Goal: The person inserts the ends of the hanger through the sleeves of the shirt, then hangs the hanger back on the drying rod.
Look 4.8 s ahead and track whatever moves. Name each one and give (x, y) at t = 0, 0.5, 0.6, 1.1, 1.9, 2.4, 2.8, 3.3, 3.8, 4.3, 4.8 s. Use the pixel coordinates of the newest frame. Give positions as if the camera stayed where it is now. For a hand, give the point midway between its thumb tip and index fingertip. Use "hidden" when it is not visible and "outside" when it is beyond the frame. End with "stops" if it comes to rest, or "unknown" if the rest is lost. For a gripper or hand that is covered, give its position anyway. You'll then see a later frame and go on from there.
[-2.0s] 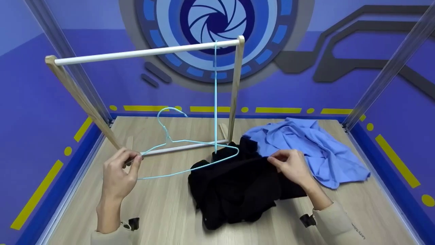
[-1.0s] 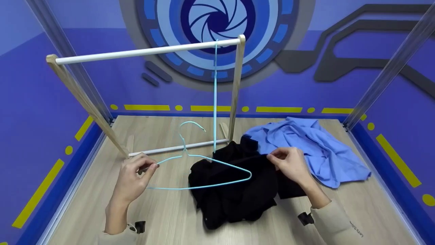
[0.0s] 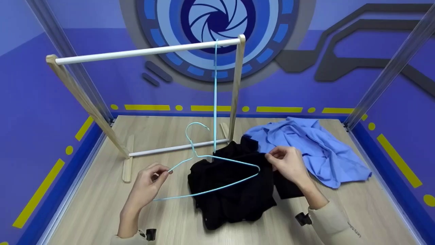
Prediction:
light blue wire hanger: (196, 156) (201, 158) (202, 158) (211, 159) (221, 158) (227, 156) (234, 157) (237, 157) (239, 158) (240, 159) (242, 159)
left hand: (174, 175) (180, 177) (182, 177) (190, 178) (202, 177) (208, 175) (214, 175) (216, 175) (218, 175) stops
right hand: (268, 159) (267, 159) (267, 159) (266, 160) (260, 161) (254, 160) (249, 162) (248, 161) (245, 158) stops

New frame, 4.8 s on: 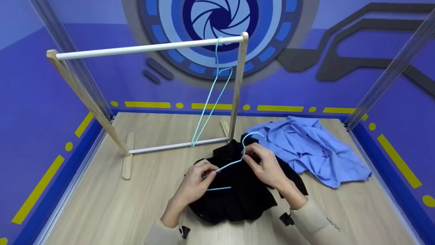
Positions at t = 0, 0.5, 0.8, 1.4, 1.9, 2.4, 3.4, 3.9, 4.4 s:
light blue wire hanger: (243, 158) (245, 158) (247, 155) (249, 152) (251, 152) (251, 152) (248, 155) stops
left hand: (220, 173) (214, 168) (202, 164) (200, 178) (200, 181) (191, 172) (181, 158) (189, 162) (208, 172)
right hand: (246, 157) (249, 158) (251, 155) (254, 152) (255, 151) (255, 152) (253, 155) stops

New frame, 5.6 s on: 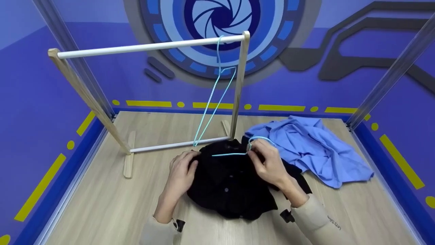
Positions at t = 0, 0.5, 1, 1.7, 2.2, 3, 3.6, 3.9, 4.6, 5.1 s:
light blue wire hanger: (246, 153) (245, 154) (244, 156) (242, 158) (239, 157) (237, 155) (241, 152) (240, 153) (228, 151) (216, 145)
black shirt: (238, 180) (237, 180) (237, 181) (237, 183) (235, 184) (233, 185) (234, 184) (234, 185) (230, 186) (227, 184)
left hand: (201, 159) (205, 164) (212, 167) (218, 169) (214, 169) (209, 168) (204, 173) (204, 175) (196, 173) (188, 171)
right hand: (250, 153) (248, 154) (246, 156) (245, 157) (247, 157) (255, 158) (260, 157) (258, 156) (257, 160) (260, 161)

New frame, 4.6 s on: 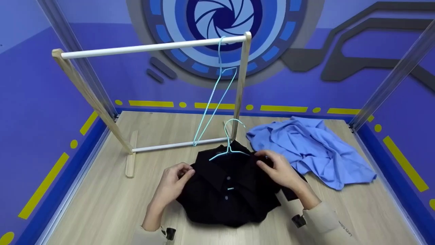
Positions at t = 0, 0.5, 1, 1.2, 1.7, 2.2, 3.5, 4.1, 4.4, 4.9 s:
light blue wire hanger: (229, 151) (217, 146) (201, 136) (195, 134) (189, 132) (185, 133) (175, 132) (161, 124) (161, 120) (158, 115)
black shirt: (231, 186) (228, 185) (223, 178) (221, 177) (217, 176) (215, 177) (210, 177) (199, 173) (199, 171) (196, 167)
left hand: (197, 173) (189, 171) (178, 167) (174, 166) (168, 166) (165, 168) (159, 169) (149, 166) (147, 165) (146, 162)
right hand: (258, 161) (261, 162) (261, 171) (260, 177) (261, 195) (260, 200) (259, 200) (247, 202) (246, 201) (250, 189)

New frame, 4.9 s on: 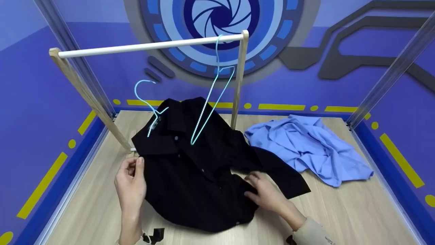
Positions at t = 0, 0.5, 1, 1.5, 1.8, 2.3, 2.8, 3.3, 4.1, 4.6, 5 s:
light blue wire hanger: (156, 114) (156, 109) (154, 106) (149, 101) (146, 97) (144, 91) (143, 88) (141, 81) (146, 81) stops
black shirt: (194, 165) (194, 163) (192, 160) (189, 156) (187, 153) (186, 149) (184, 147) (182, 142) stops
left hand: (145, 161) (144, 159) (142, 157) (137, 153) (135, 150) (133, 146) (131, 143) (130, 137) (137, 132) stops
right hand: (249, 187) (276, 173) (266, 177) (256, 182) (255, 183) (261, 182) (261, 184) (258, 186) (253, 189) (248, 188) (245, 188)

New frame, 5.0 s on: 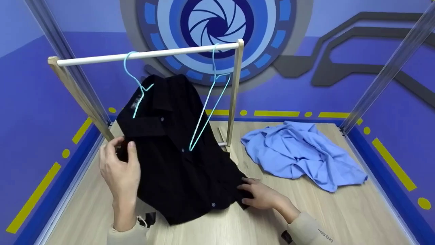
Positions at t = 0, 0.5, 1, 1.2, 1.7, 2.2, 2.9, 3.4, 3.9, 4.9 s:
left hand: (132, 143) (143, 146) (164, 157) (168, 159) (174, 165) (180, 168) (194, 175) (216, 186) (228, 195) (237, 211)
right hand: (243, 195) (239, 195) (249, 183) (257, 176) (275, 163) (285, 161) (285, 168) (286, 165) (283, 164) (283, 178)

